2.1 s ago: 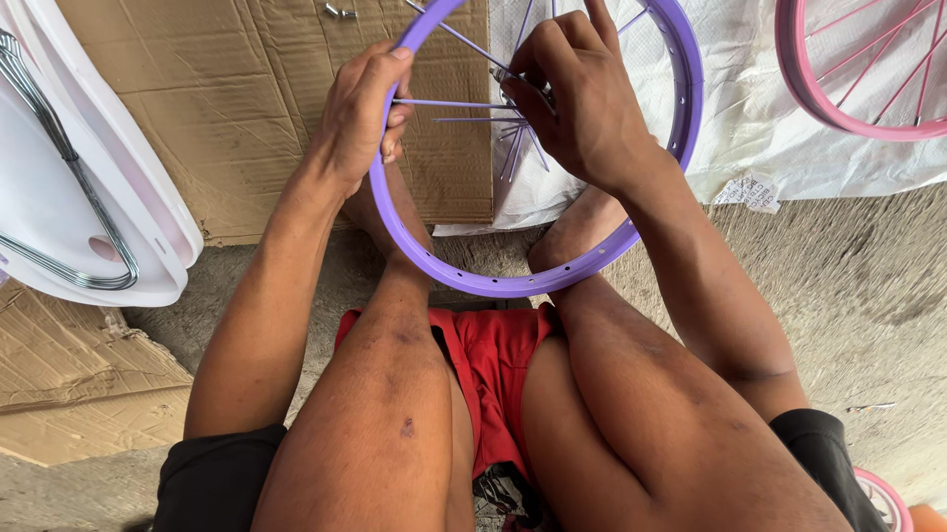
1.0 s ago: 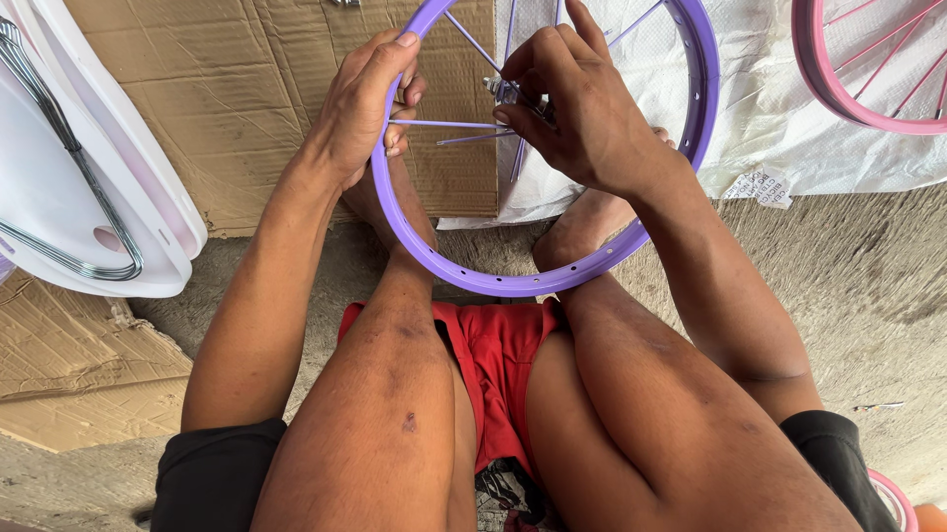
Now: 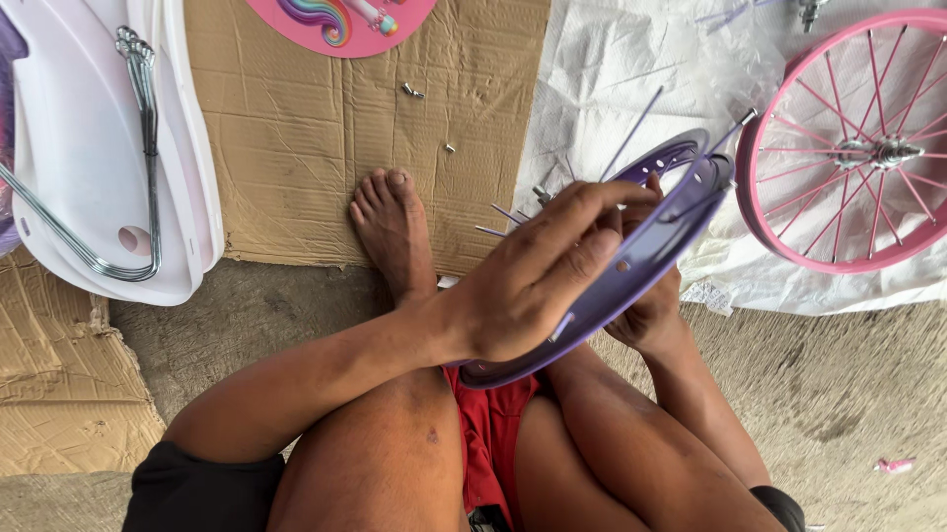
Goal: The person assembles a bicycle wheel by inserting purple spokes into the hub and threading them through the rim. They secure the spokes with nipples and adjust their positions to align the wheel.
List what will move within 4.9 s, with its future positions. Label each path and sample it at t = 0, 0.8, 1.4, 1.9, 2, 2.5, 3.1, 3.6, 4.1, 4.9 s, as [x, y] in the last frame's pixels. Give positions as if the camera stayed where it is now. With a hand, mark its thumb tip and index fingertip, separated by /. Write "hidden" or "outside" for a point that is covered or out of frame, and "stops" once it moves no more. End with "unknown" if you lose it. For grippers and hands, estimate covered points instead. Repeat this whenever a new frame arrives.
purple bicycle wheel with hub and spokes: [595, 259] [545, 262] [580, 251] [592, 247] [594, 245] [591, 244] [587, 245] [580, 247] [587, 241] [592, 240]
small silver spoke nipple: [407, 89] [415, 94] hidden hidden hidden [567, 317] hidden hidden hidden hidden
left hand: [593, 235]/[634, 194] [414, 91]/[411, 81] [483, 157]/[478, 144] [567, 357]/[561, 329] [568, 359]/[563, 331] [580, 333]/[551, 306] [575, 323]/[550, 307] [555, 312]/[534, 308] [568, 345]/[563, 315] [566, 317]/[547, 284]
right hand: [570, 280]/[581, 264] [583, 291]/[591, 271] [575, 279]/[596, 270] [594, 279]/[606, 269] [594, 275]/[604, 269] [596, 273]/[602, 265] [594, 272]/[601, 267] [594, 274]/[600, 264] [593, 273]/[597, 257] [595, 269]/[598, 246]

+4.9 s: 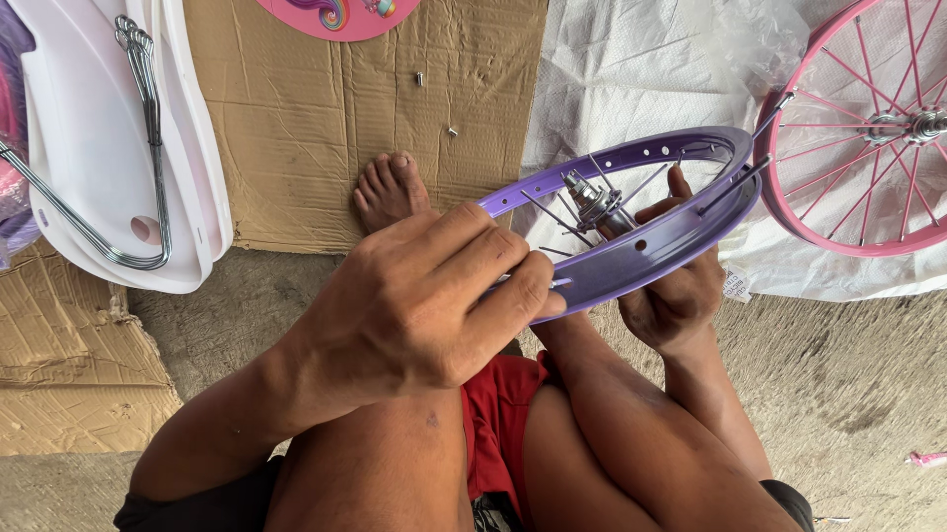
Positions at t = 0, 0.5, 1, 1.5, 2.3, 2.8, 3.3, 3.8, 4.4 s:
purple bicycle wheel with hub and spokes: [598, 225] [598, 225] [600, 223] [595, 222] [685, 180] [661, 170] [567, 207] [568, 210] [560, 236]
small silver spoke nipple: hidden hidden hidden hidden hidden hidden hidden [493, 249] [551, 283]
left hand: [561, 304]/[541, 269] [553, 293]/[546, 262] [555, 299]/[543, 271] [547, 302]/[547, 271] [590, 259]/[584, 233] [565, 245]/[547, 237] [484, 246]/[475, 237] [487, 268]/[475, 236] [417, 110]/[403, 80]
right hand: [601, 254]/[604, 231] [602, 253]/[608, 232] [601, 254]/[608, 233] [599, 258]/[609, 236] [649, 225]/[659, 195] [634, 218]/[644, 187] [582, 245]/[588, 220] [579, 248]/[591, 224] [605, 277]/[616, 252]

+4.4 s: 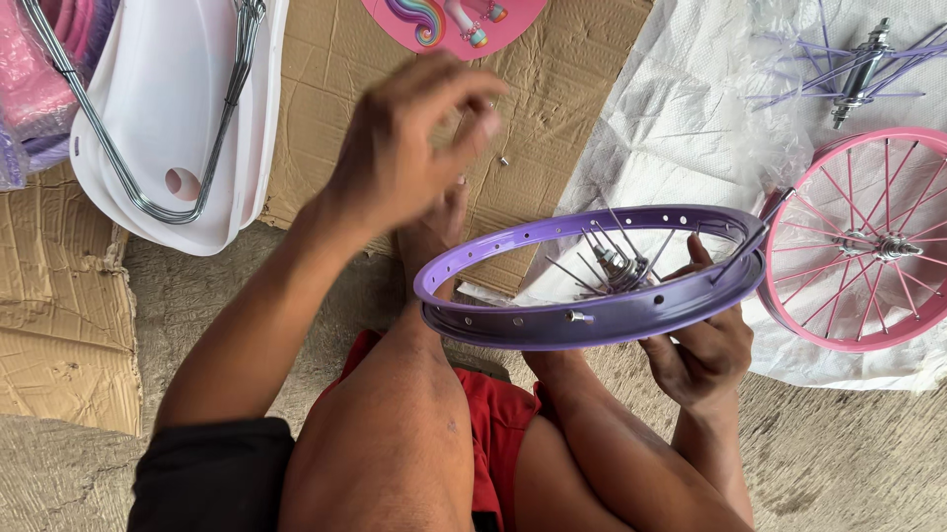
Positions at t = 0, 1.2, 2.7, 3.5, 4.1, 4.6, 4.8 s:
purple bicycle wheel with hub and spokes: [592, 275] [572, 279] [584, 280] [600, 290] stops
small silver spoke nipple: [576, 316] [492, 334] stops
small silver spoke nipple: hidden [638, 236] [654, 231] stops
left hand: [499, 134]/[496, 106] [639, 249]/[647, 232] [660, 240]/[680, 219] [670, 254]/[665, 121] [678, 251]/[660, 103] [655, 249]/[663, 122] [657, 244]/[658, 109]
right hand: [628, 320]/[641, 299] [575, 337]/[579, 310] [579, 337]/[584, 308] stops

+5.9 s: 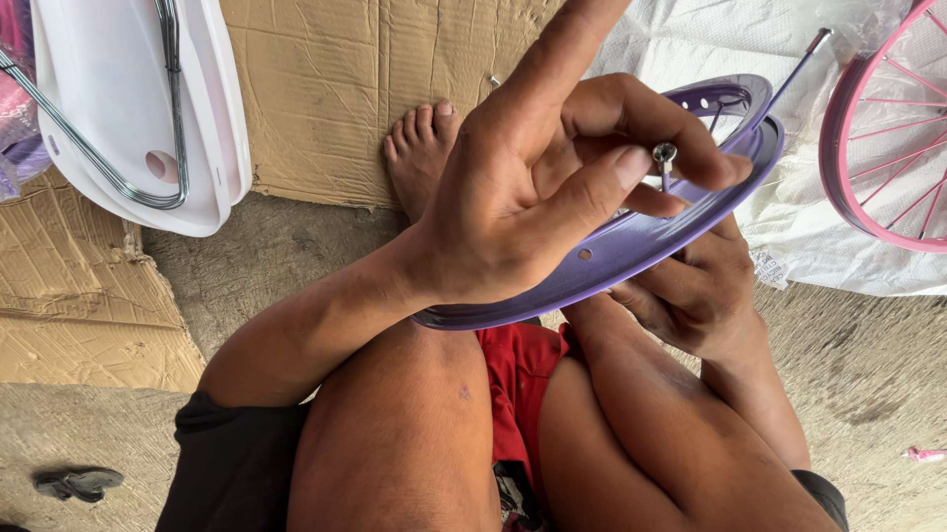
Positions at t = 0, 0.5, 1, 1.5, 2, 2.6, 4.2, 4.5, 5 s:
purple bicycle wheel with hub and spokes: [610, 229] [608, 226] [619, 81] [663, 63] [612, 63] [611, 66] [610, 98] [583, 138] [563, 154]
left hand: [669, 173]/outside [642, 156]/outside [534, 205]/[544, 179] [672, 178]/[689, 116] [615, 149]/[628, 143] [586, 126]/[587, 118] unknown
right hand: [597, 284]/[600, 253] [595, 283]/[598, 250] [740, 132]/[713, 159] [765, 106]/[720, 128] [704, 131]/[673, 135] [688, 131]/[669, 139] [581, 154]/[577, 145] [574, 139]/[584, 139] [548, 130]/[555, 140]

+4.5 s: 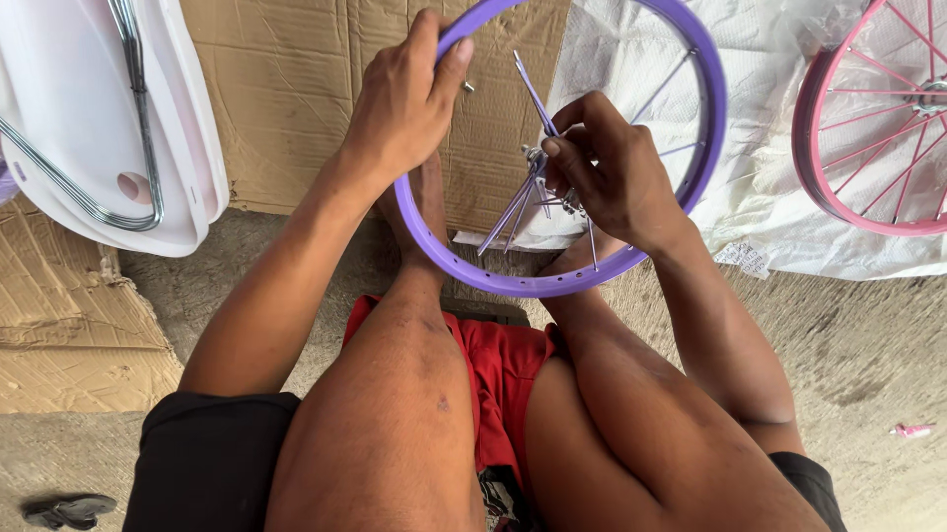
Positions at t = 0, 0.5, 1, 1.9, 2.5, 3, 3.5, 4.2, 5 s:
purple bicycle wheel with hub and spokes: [559, 140] [541, 156] [546, 155] [535, 145] [535, 144] [510, 123] [498, 120] [500, 105] [498, 105]
left hand: [466, 43]/[448, 48] [440, 116]/[423, 110] [441, 126]/[424, 108] [512, 107]/[537, 98] [522, 101]/[540, 95] [456, 81]/[476, 73] [441, 78]/[461, 68] [435, 59]/[454, 49] [430, 60]/[450, 51]
right hand: [550, 142]/[560, 141] [526, 133]/[533, 142] [522, 134]/[530, 144] [517, 118]/[513, 120] [535, 114]/[538, 104] [612, 212]/[629, 200] [596, 202]/[608, 193] [600, 190]/[638, 159] [625, 124]/[654, 78]

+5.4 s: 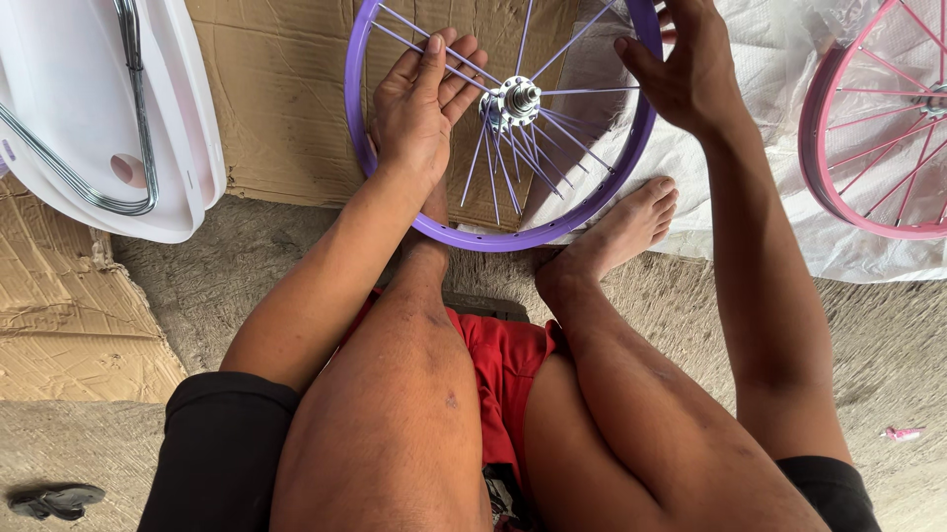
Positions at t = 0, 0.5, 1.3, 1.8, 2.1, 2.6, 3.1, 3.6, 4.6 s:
left hand: [433, 44]/[454, 38] [425, 58]/[445, 50] [425, 60]/[445, 51] [427, 61]/[449, 52] [427, 61]/[448, 52] [426, 60]/[448, 50] [427, 61]/[449, 52] stops
right hand: [630, 41]/outside [626, 35]/[638, 22] [626, 34]/[629, 13] [625, 33]/[630, 19] [625, 30]/[631, 26] [628, 36]/[637, 24] [625, 33]/[641, 31] [637, 47]/[645, 31] [644, 35]/[652, 11]

